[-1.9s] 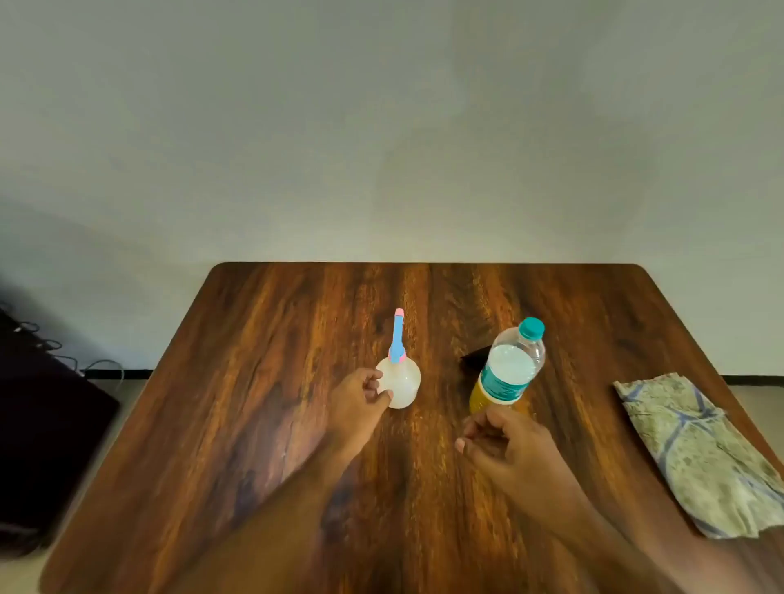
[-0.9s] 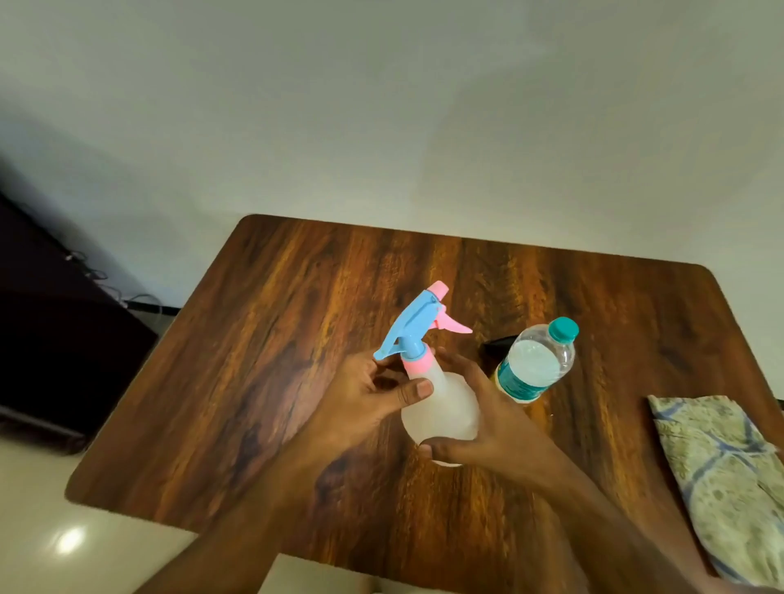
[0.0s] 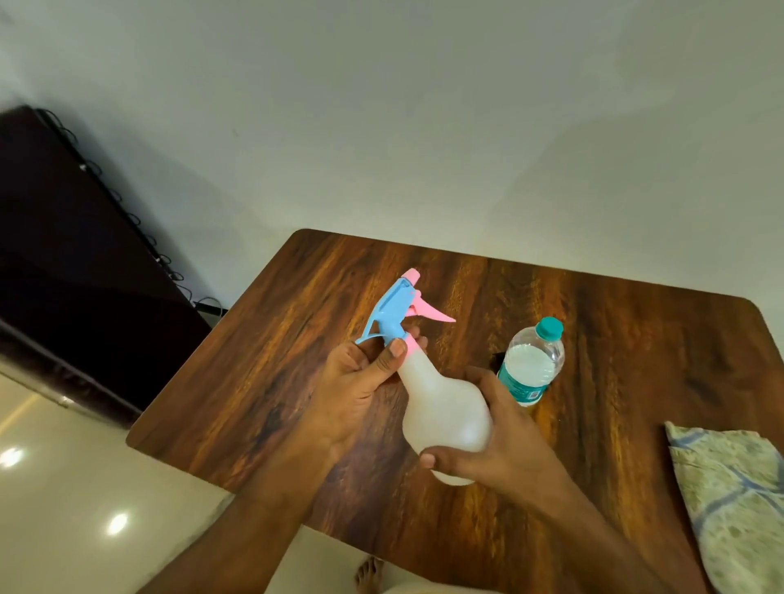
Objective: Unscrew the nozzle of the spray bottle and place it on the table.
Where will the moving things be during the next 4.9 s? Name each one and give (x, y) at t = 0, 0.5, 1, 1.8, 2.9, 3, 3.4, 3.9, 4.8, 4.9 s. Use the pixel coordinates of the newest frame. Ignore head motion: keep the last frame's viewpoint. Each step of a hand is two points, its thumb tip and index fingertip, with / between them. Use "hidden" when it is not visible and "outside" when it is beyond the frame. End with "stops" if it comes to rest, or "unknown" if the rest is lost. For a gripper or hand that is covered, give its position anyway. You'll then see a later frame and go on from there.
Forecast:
white spray bottle body: (445, 416) (369, 379) (328, 361) (300, 356) (291, 350) (294, 354) (310, 367) (316, 358) (354, 394) (358, 393)
blue and pink spray nozzle: (396, 307) (335, 267) (312, 261) (303, 259) (295, 243) (285, 236) (253, 215) (271, 232) (296, 311) (299, 319)
left hand: (400, 345)/(407, 319) (337, 309)/(354, 285) (315, 297)/(332, 277) (301, 292)/(321, 277) (297, 273)/(315, 263) (287, 263)/(306, 255) (257, 228)/(279, 231) (271, 232)/(287, 242) unknown
right hand: (421, 461)/(443, 382) (392, 403)/(404, 352) (389, 361)/(374, 354) (392, 358)/(351, 365) (370, 382)/(365, 367) (374, 389)/(369, 374) (388, 407)/(384, 389) (396, 405)/(397, 386) (369, 442)/(424, 412) (372, 441)/(425, 411)

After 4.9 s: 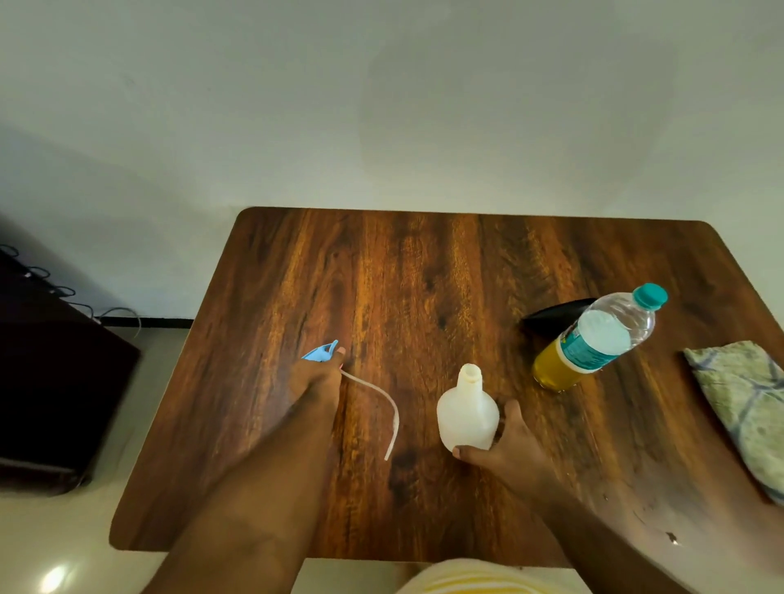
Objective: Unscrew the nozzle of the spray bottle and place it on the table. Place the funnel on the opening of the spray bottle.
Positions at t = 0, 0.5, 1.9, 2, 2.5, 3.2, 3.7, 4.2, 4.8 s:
white spray bottle body: (468, 416) (470, 399) (490, 406) stops
blue and pink spray nozzle: (314, 328) (324, 360) stops
clear bottle with teal label: (593, 342) (593, 342) (593, 342) (598, 345) (599, 346) (640, 378) stops
teal bottle cap: (649, 295) (649, 295) (649, 295) (656, 296) (637, 297) (680, 336) (695, 340) (703, 316) (571, 448)
right hand: (452, 450)/(491, 400) (454, 431)/(497, 385) (616, 356)/(634, 299) (613, 356)/(627, 300) (607, 357)/(612, 299) (640, 393)/(646, 327) (637, 395)/(654, 330) (640, 398)/(651, 334) (672, 414)/(661, 334)

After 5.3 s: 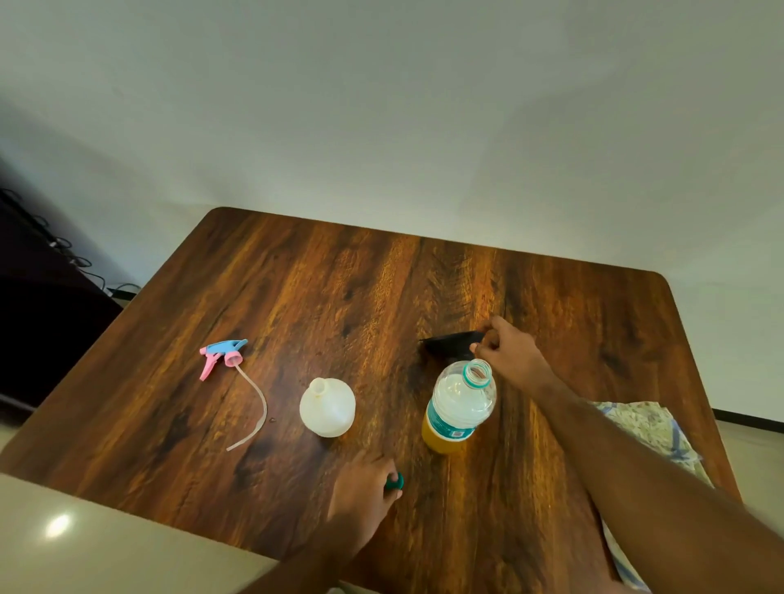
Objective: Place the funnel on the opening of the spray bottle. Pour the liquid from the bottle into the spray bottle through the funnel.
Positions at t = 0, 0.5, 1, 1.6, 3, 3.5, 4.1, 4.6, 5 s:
black funnel: (456, 344) (447, 342) (462, 260) (276, 284) (127, 386) (265, 342) (290, 368) (290, 374) (293, 375)
left hand: (405, 487)/(399, 475) (384, 478)/(378, 465) (330, 430)/(324, 415) (162, 397)/(156, 387) (110, 370)/(123, 374) (235, 345)/(235, 350) (253, 370)/(256, 367) (252, 376)/(255, 375) (255, 376)/(257, 379)
right hand: (473, 346)/(480, 332) (460, 332)/(467, 328) (484, 285)/(488, 282) (329, 319)/(331, 312) (235, 402)/(224, 397) (355, 439)/(373, 414) (405, 491)/(420, 466) (415, 494)/(431, 469) (432, 460)/(491, 418)

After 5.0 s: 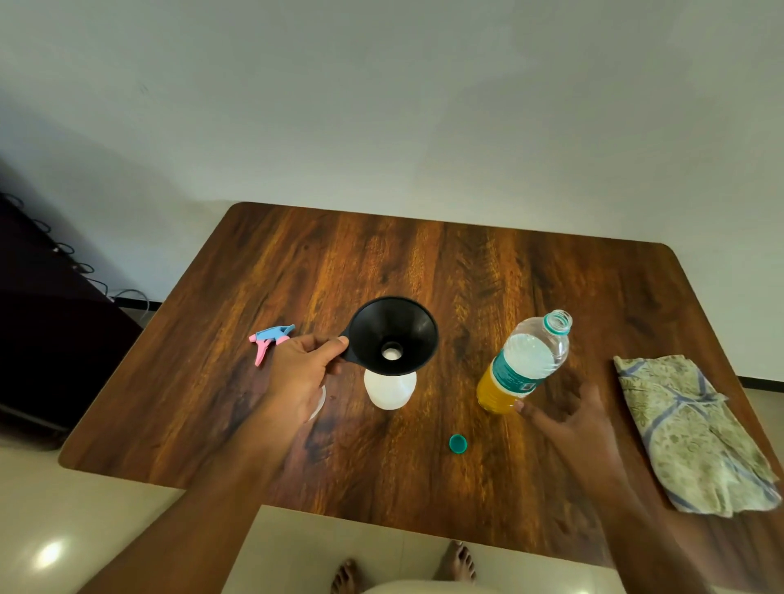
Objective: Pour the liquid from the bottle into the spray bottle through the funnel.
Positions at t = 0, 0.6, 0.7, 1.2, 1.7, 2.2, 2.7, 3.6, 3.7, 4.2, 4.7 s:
clear bottle with teal label: (523, 364) (526, 358) (524, 356) (501, 344) (496, 362) (495, 366) (490, 358) (487, 351) stops
right hand: (515, 407)/(559, 368) (498, 375)/(536, 333) (497, 373)/(534, 330) (485, 367)/(502, 302) (488, 380)/(492, 321) (489, 383)/(488, 325) (486, 375)/(480, 318) (488, 370)/(481, 313) (488, 370)/(481, 312) (491, 369)/(483, 311) (494, 370)/(488, 312)

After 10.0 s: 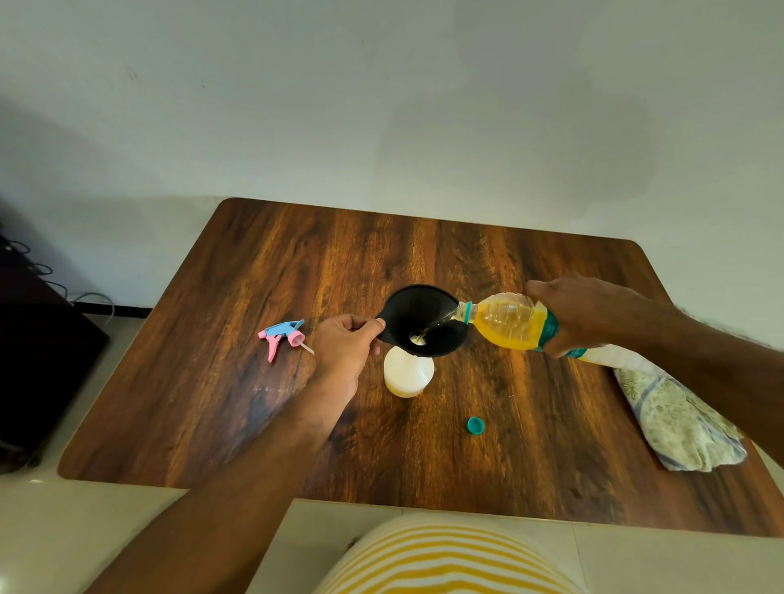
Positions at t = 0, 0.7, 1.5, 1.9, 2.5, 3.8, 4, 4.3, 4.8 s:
clear bottle with teal label: (552, 329) (550, 331) (545, 333) (535, 327) (523, 324) (514, 330) stops
right hand: (541, 354)/(527, 302) (539, 356)/(522, 300) (532, 357)/(520, 303) (512, 345)/(511, 294) (508, 327)/(537, 293) (501, 357)/(541, 330) (500, 362)/(539, 336) (501, 366)/(539, 339) (502, 372)/(540, 345)

